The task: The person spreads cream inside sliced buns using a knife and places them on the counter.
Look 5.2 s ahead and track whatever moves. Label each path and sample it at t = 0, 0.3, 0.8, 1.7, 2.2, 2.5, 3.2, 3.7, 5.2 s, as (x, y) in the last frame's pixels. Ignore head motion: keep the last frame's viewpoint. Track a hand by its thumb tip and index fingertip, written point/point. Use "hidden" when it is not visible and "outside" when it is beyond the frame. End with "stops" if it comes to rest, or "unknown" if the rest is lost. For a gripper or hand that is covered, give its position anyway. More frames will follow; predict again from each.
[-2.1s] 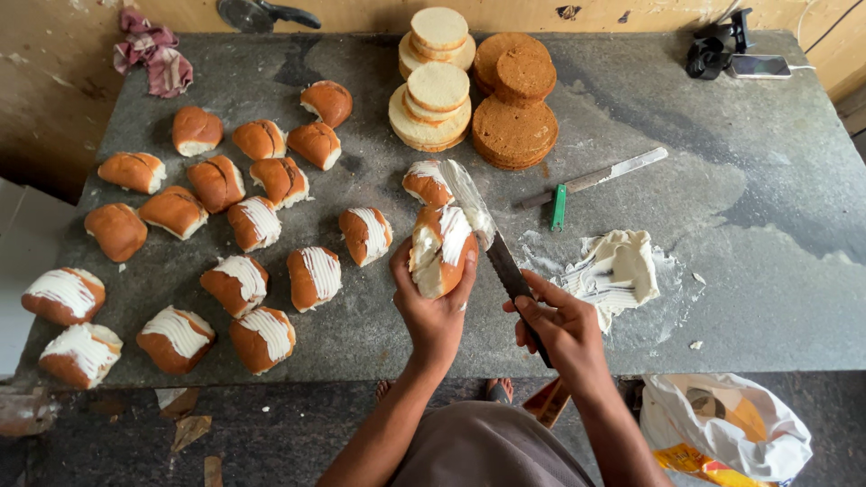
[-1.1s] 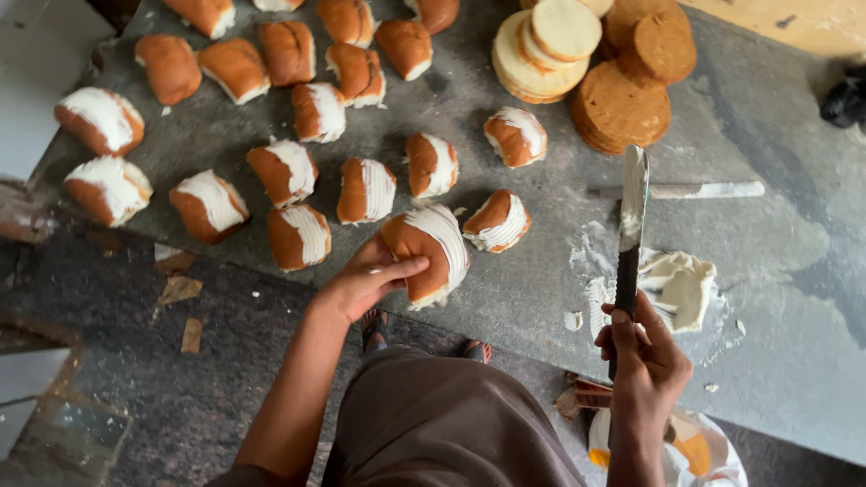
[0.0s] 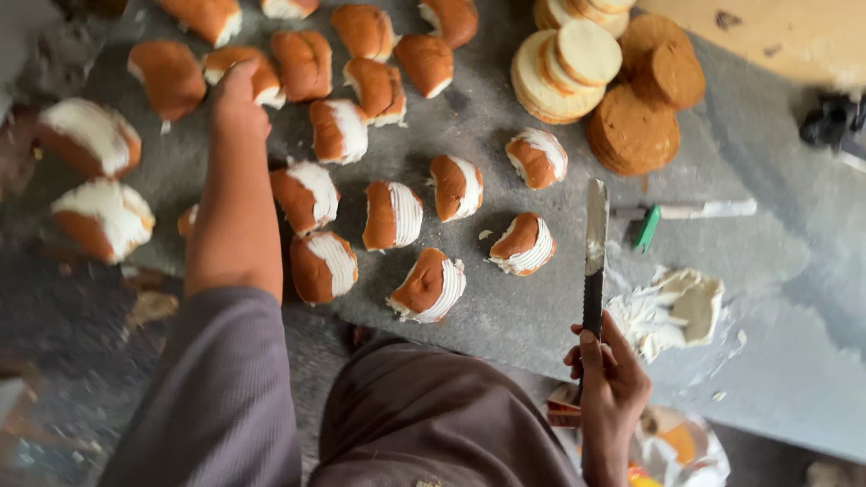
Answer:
long serrated knife with black handle: (593, 277) (611, 296) (721, 367) (643, 336) (656, 335) (653, 363) (683, 322) (642, 358) (640, 352)
sliced brown bun: (244, 74) (255, 79) (299, 148) (607, 300) (612, 282) (594, 247) (649, 285) (590, 269) (605, 261)
left hand: (247, 62)/(245, 66) (265, 63)/(268, 63) (280, 151)/(291, 126) (592, 289)/(598, 278) (599, 262)/(616, 255) (584, 237)/(597, 223) (682, 320)/(640, 265) (610, 295)/(579, 265) (645, 297)/(618, 259)
right hand: (588, 338)/(603, 311) (614, 356)/(627, 329) (715, 409)/(729, 386) (657, 399)/(654, 369) (652, 391)/(661, 365) (660, 417)/(666, 389) (692, 376)/(690, 335) (676, 409)/(680, 383) (683, 419)/(685, 384)

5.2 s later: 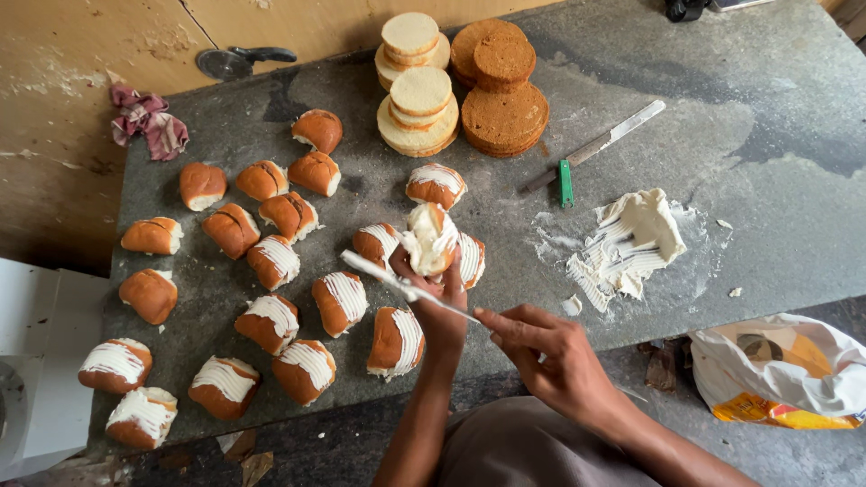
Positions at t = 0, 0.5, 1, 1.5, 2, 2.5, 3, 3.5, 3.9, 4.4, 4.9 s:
long serrated knife with black handle: (436, 300) (601, 221) (569, 220) (409, 224) (343, 228) (379, 232) (566, 250) (717, 293) (624, 321) (508, 225) (473, 231)
sliced brown bun: (430, 239) (444, 244) (396, 256) (171, 300) (196, 314) stops
sliced brown bun: (149, 295) (149, 295) (149, 295) (149, 295) (117, 283) (143, 265) (207, 236) (408, 249) (433, 258) (448, 242) (427, 238)
left hand: (454, 252)/(418, 235) (433, 252)/(432, 230) (396, 258)/(377, 242) (156, 296)/(152, 295) (102, 284)/(71, 295) (134, 272)/(116, 286) (182, 253)/(192, 237) (417, 246)/(416, 228) (443, 248)/(446, 239) (443, 233)/(459, 220) (421, 233)/(424, 211)
right hand: (509, 338)/(483, 308) (626, 283)/(623, 250) (596, 265)/(586, 238) (437, 272)/(436, 247) (357, 273)/(362, 251) (390, 269)/(394, 244) (574, 306)/(575, 274) (716, 338)/(725, 313) (648, 373)/(645, 345) (541, 280)/(533, 248) (506, 291)/(499, 258)

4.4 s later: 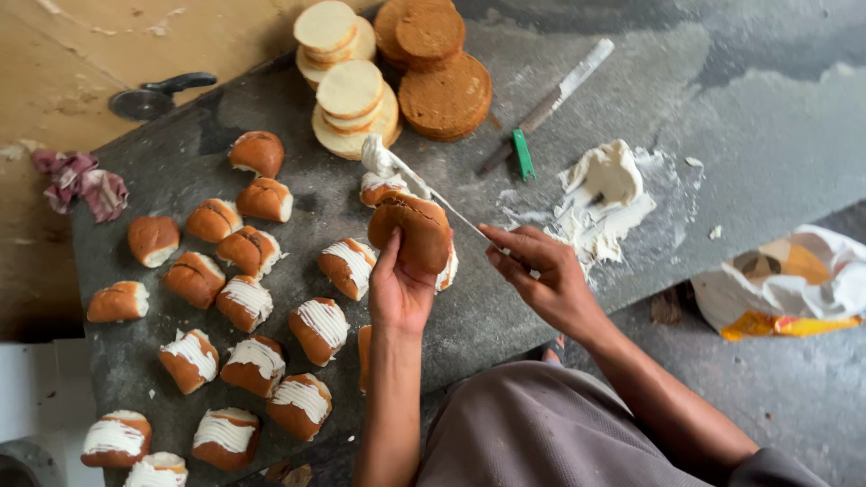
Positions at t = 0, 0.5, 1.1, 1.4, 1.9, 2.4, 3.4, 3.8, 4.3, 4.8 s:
long serrated knife with black handle: (453, 212) (418, 227) (446, 260) (451, 231) (399, 225) (419, 215) (382, 225) (338, 253) (384, 235) (567, 252)
sliced brown bun: (410, 233) (374, 239) (309, 216) (318, 208) (357, 234) (353, 231) (341, 228) (351, 221) (283, 263) (251, 285)
left hand: (392, 232)/(408, 212) (366, 240)/(368, 213) (289, 227)/(304, 191) (356, 238)/(295, 209) (397, 241)/(324, 242) (386, 246)/(320, 234) (377, 229)/(323, 226) (378, 239)/(326, 227) (263, 279)/(271, 252) (227, 301)/(235, 276)
right hand: (498, 263)/(485, 231) (464, 283)/(450, 250) (493, 306)/(480, 276) (487, 276)/(480, 241) (458, 292)/(438, 252) (468, 284)/(453, 254) (438, 281)/(423, 244) (424, 308)/(398, 276) (417, 287)/(412, 250) (575, 298)/(577, 267)

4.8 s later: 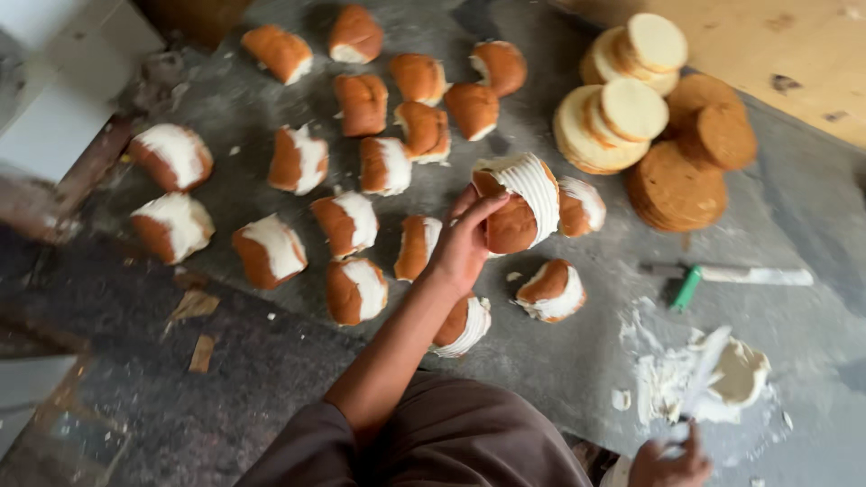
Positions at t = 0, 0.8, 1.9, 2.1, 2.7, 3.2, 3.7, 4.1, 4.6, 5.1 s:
long serrated knife with black handle: (690, 399) (632, 300) (633, 298) (653, 312) (729, 304) (702, 288) (777, 442) (710, 425) (678, 367) (674, 352)
sliced brown bun: (516, 202) (245, 76) (264, 100) stops
sliced brown bun with chocolate filling: (277, 53) (277, 53) (346, 45) (366, 42) (619, 334) (616, 341) (553, 298) (593, 306) (596, 285) (576, 311)
left hand: (490, 194)/(495, 175) (230, 72)/(217, 58) unknown
right hand: (662, 434)/(687, 416) (602, 354)/(631, 325) (614, 372)/(638, 332) (634, 382)/(657, 340) (696, 373)/(723, 336) (677, 365)/(700, 326) outside/(775, 464) (691, 481)/(712, 459) (655, 432)/(670, 403) (662, 413)/(678, 380)

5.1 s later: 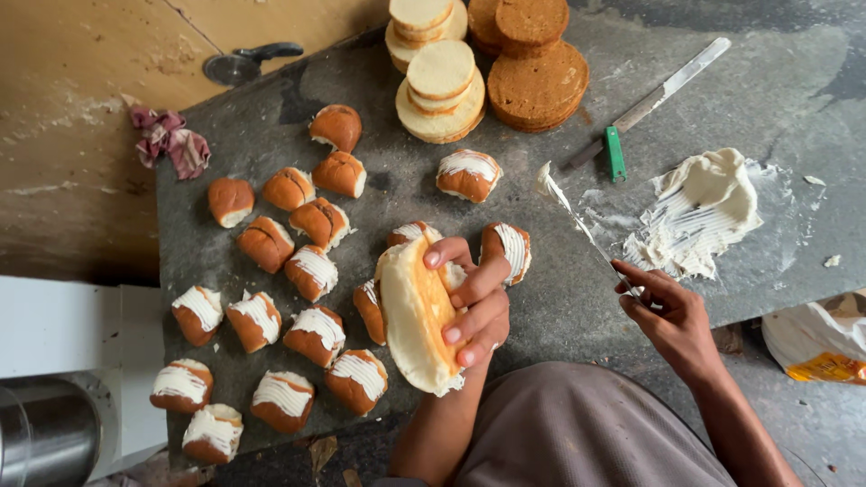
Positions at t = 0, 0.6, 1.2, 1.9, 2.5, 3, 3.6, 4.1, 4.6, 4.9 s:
long serrated knife with black handle: (594, 243) (578, 250) (575, 255) (570, 258) (569, 258) (565, 263) (588, 244) (540, 214) (572, 220) (552, 202)
sliced brown bun with chocolate filling: (419, 314) (406, 326) (421, 319) (401, 325) (411, 326) (403, 333) (521, 266) (488, 228) (425, 193) (470, 208)
left hand: (406, 266)/(430, 262) (415, 275)/(425, 289) (414, 269)/(434, 290) (404, 273)/(417, 295) (422, 271)/(434, 293) (419, 272)/(429, 288) (512, 261)/(514, 239) (484, 231)/(489, 210) (435, 201)/(422, 180) (500, 215)/(437, 187)
right hand: (625, 302)/(616, 264) (616, 305)/(602, 270) (612, 307)/(597, 274) (607, 309)/(593, 275) (607, 308)/(592, 276) (604, 310)/(589, 278) (618, 298)/(608, 263) (584, 285)/(575, 247) (607, 288)/(599, 246) (587, 254)/(579, 215)

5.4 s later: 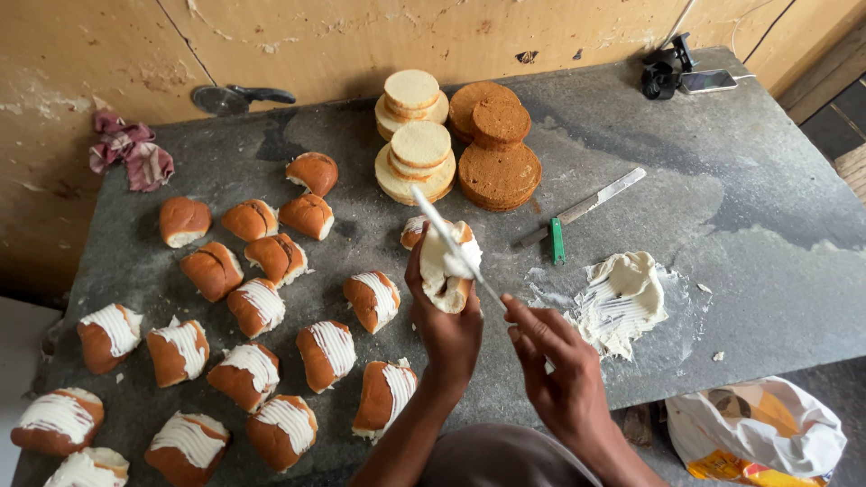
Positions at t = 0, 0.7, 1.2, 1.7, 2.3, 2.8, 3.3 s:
long serrated knife with black handle: (476, 273) (485, 281) (516, 272) (450, 321) (615, 288) (565, 376) (564, 302)
sliced brown bun with chocolate filling: (448, 266) (439, 271) (431, 266) (443, 265) (451, 271) (449, 293) (449, 335)
left hand: (471, 279)/(419, 245) (465, 282)/(414, 248) (460, 274)/(407, 252) (462, 289)/(442, 277) (435, 281)/(439, 262) (429, 277)/(441, 264) (436, 307)/(455, 309)
right hand: (518, 339)/(506, 301) (518, 333)/(508, 307) (542, 328)/(541, 289) (494, 363)/(471, 335) (631, 353)/(632, 322) (598, 415)/(592, 391) (565, 348)/(584, 297)

